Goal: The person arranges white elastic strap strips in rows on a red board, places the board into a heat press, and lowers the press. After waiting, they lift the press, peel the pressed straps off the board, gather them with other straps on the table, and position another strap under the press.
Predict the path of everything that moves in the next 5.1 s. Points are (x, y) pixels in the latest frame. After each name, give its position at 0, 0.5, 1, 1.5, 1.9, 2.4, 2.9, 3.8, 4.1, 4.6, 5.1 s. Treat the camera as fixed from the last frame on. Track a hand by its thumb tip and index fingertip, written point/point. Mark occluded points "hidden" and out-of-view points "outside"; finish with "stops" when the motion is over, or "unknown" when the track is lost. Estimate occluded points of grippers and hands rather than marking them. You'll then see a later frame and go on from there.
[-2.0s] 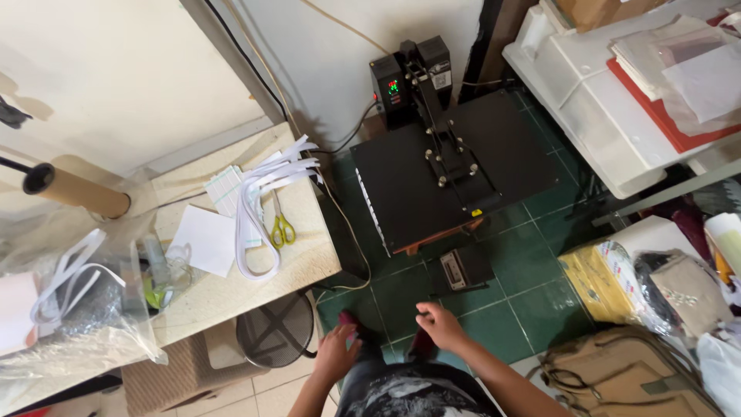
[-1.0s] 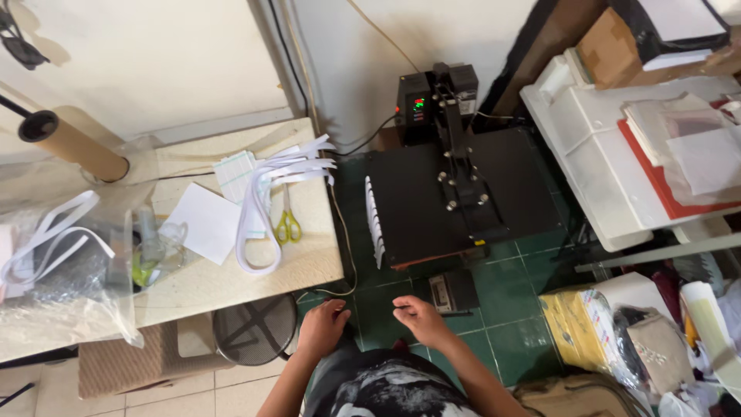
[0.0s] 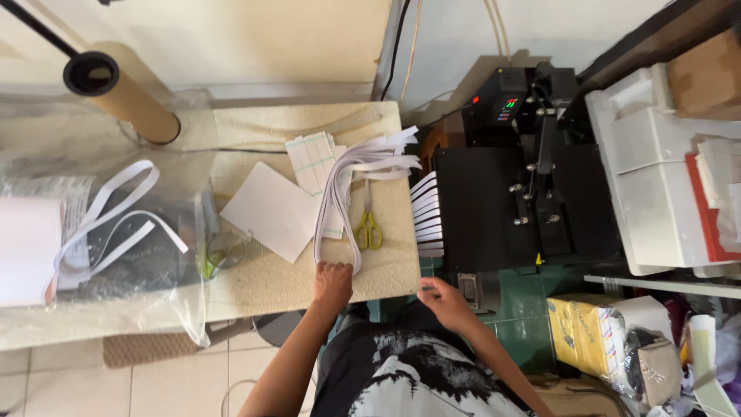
left hand: (345, 277)/(348, 275) (357, 274)/(350, 272) (351, 277)/(352, 273) (361, 273)/(357, 269) (393, 272)/(388, 266) (422, 329)/(417, 325) (415, 382)/(415, 376) (415, 315)/(418, 320) (429, 298)/(435, 303) (459, 285)/(462, 274) (486, 280)/(486, 268)
right hand: (421, 294)/(421, 282) (419, 292)/(422, 278) (413, 291)/(417, 278) (433, 292)/(434, 282) (443, 290)/(443, 279) (453, 343)/(454, 330) (473, 400)/(473, 386) (466, 346)/(465, 337) (489, 327)/(489, 318) (507, 314)/(507, 306) (521, 284)/(516, 274)

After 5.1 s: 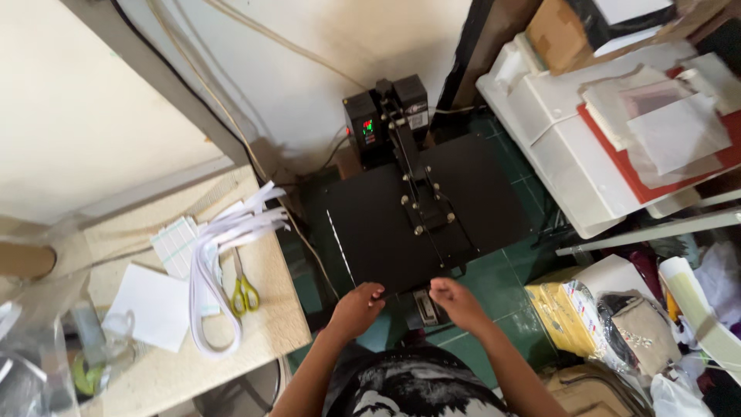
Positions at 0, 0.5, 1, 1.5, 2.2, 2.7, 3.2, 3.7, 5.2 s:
left hand: (381, 303)/(381, 290) (379, 297)/(376, 285) (402, 288)/(399, 283) (369, 296)/(365, 291) (361, 298)/(356, 291) (391, 283)/(389, 275) (332, 296)/(332, 286) (330, 324)/(333, 314) (331, 337)/(332, 318)
right hand: (433, 293)/(433, 282) (441, 290)/(440, 281) (498, 319)/(494, 313) (466, 293)/(460, 289) (427, 289)/(424, 281) (435, 303)/(439, 289) (400, 324)/(407, 309) (383, 356)/(393, 339) (375, 361)/(387, 343)

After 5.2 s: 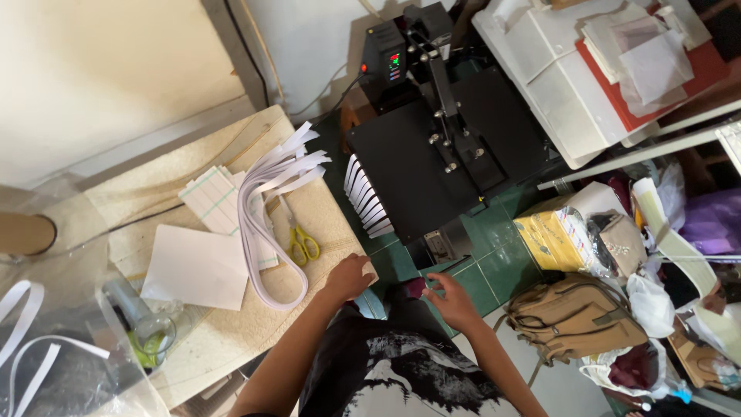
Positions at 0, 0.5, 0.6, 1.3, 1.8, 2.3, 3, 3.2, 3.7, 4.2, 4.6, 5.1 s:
left hand: (372, 277)/(368, 260) (384, 275)/(379, 257) (383, 276)/(378, 256) (367, 272)/(361, 256) (377, 267)/(373, 251) (392, 273)/(390, 256) (393, 271)/(389, 257) (409, 273)/(404, 257) (433, 290)/(425, 273) (447, 296)/(440, 278) (443, 292)/(435, 275) (433, 284)/(423, 269)
right hand: (424, 291)/(429, 274) (430, 291)/(434, 275) (429, 290)/(434, 273) (416, 285)/(419, 268) (424, 285)/(428, 270) (434, 295)/(439, 281) (456, 291)/(461, 278) (469, 299)/(472, 286) (485, 293)/(484, 279) (481, 299)/(478, 285) (485, 290)/(481, 277) (485, 291)/(481, 276)

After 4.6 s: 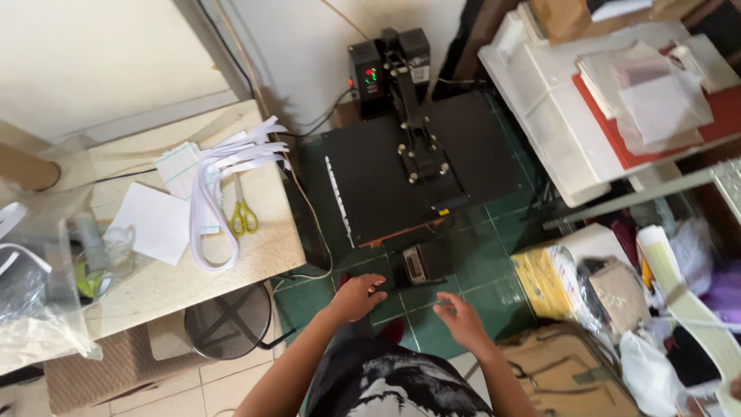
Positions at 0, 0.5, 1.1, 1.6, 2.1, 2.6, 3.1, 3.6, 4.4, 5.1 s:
left hand: (383, 296)/(382, 280) (377, 288)/(374, 274) (379, 289)/(377, 276) (398, 273)/(396, 261) (435, 232)/(435, 221) (431, 216)/(429, 208) (403, 217)/(393, 211) (419, 241)/(405, 235) (431, 210)/(420, 204) (434, 242)/(424, 235)
right hand: (436, 308)/(438, 295) (436, 309)/(438, 294) (442, 319)/(445, 306) (446, 301)/(450, 291) (474, 275)/(480, 268) (484, 259)/(488, 251) (465, 210)/(463, 201) (464, 206)/(456, 198) (479, 201)/(474, 196) (462, 228)/(457, 221)

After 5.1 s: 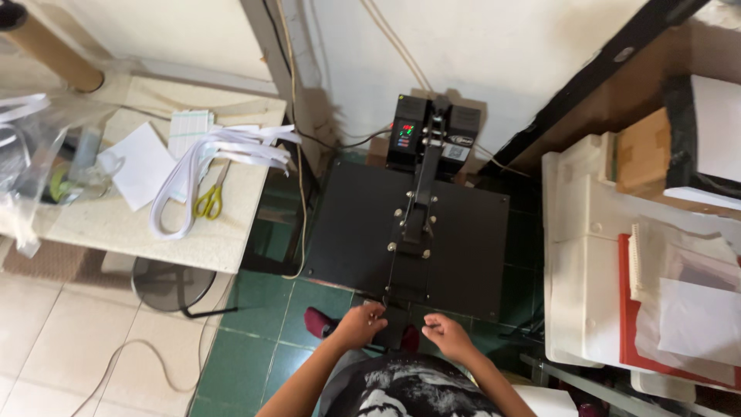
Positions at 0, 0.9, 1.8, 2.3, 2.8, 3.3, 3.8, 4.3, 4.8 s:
black heat press upper plate with lever: (409, 237) (409, 237) (409, 237) (409, 237) (412, 247) (402, 255) (407, 257) (411, 242) (422, 233)
left hand: (385, 323)/(382, 310) (365, 322)/(361, 309) (298, 307)/(297, 296) (329, 314)/(340, 304) (403, 328)/(413, 295) (413, 325)/(401, 324) (419, 324)/(407, 321) (425, 315)/(420, 297) (462, 215)/(469, 182)
right hand: (420, 326)/(422, 314) (409, 303)/(407, 293) (389, 285)/(391, 279) (402, 335)/(408, 324) (426, 305)/(435, 306) (425, 264)/(419, 274) (430, 256)/(424, 267) (439, 243)/(423, 255) (461, 283)/(450, 278)

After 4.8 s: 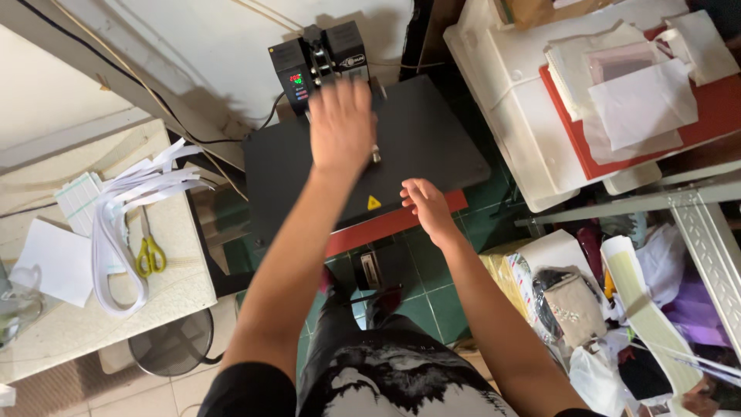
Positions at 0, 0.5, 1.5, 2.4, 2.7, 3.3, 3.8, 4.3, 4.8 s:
black heat press upper plate with lever: (366, 164) (362, 146) (383, 164) stops
red board: (388, 226) (388, 226) (378, 225) (372, 248) (379, 259) (375, 270) (363, 287) stops
row of white elastic straps: (377, 231) (377, 231) (377, 231) (377, 231) (377, 231) (377, 231) (377, 231) (375, 288) (372, 281)
left hand: (371, 121)/(357, 86) (369, 103)/(349, 46) (277, 378)/(276, 367) outside/(294, 416) outside/(292, 414) (288, 391)/(290, 382) (301, 309)/(295, 287) (312, 298)/(312, 269) (192, 342)/(194, 334)
right hand: (412, 185)/(403, 187) (412, 239)/(408, 243) (355, 263)/(377, 240) (406, 309)/(412, 293) (411, 314)/(421, 307) (420, 325)/(423, 326) (406, 360)/(437, 357) (314, 354)/(343, 347) (305, 363)/(319, 347)

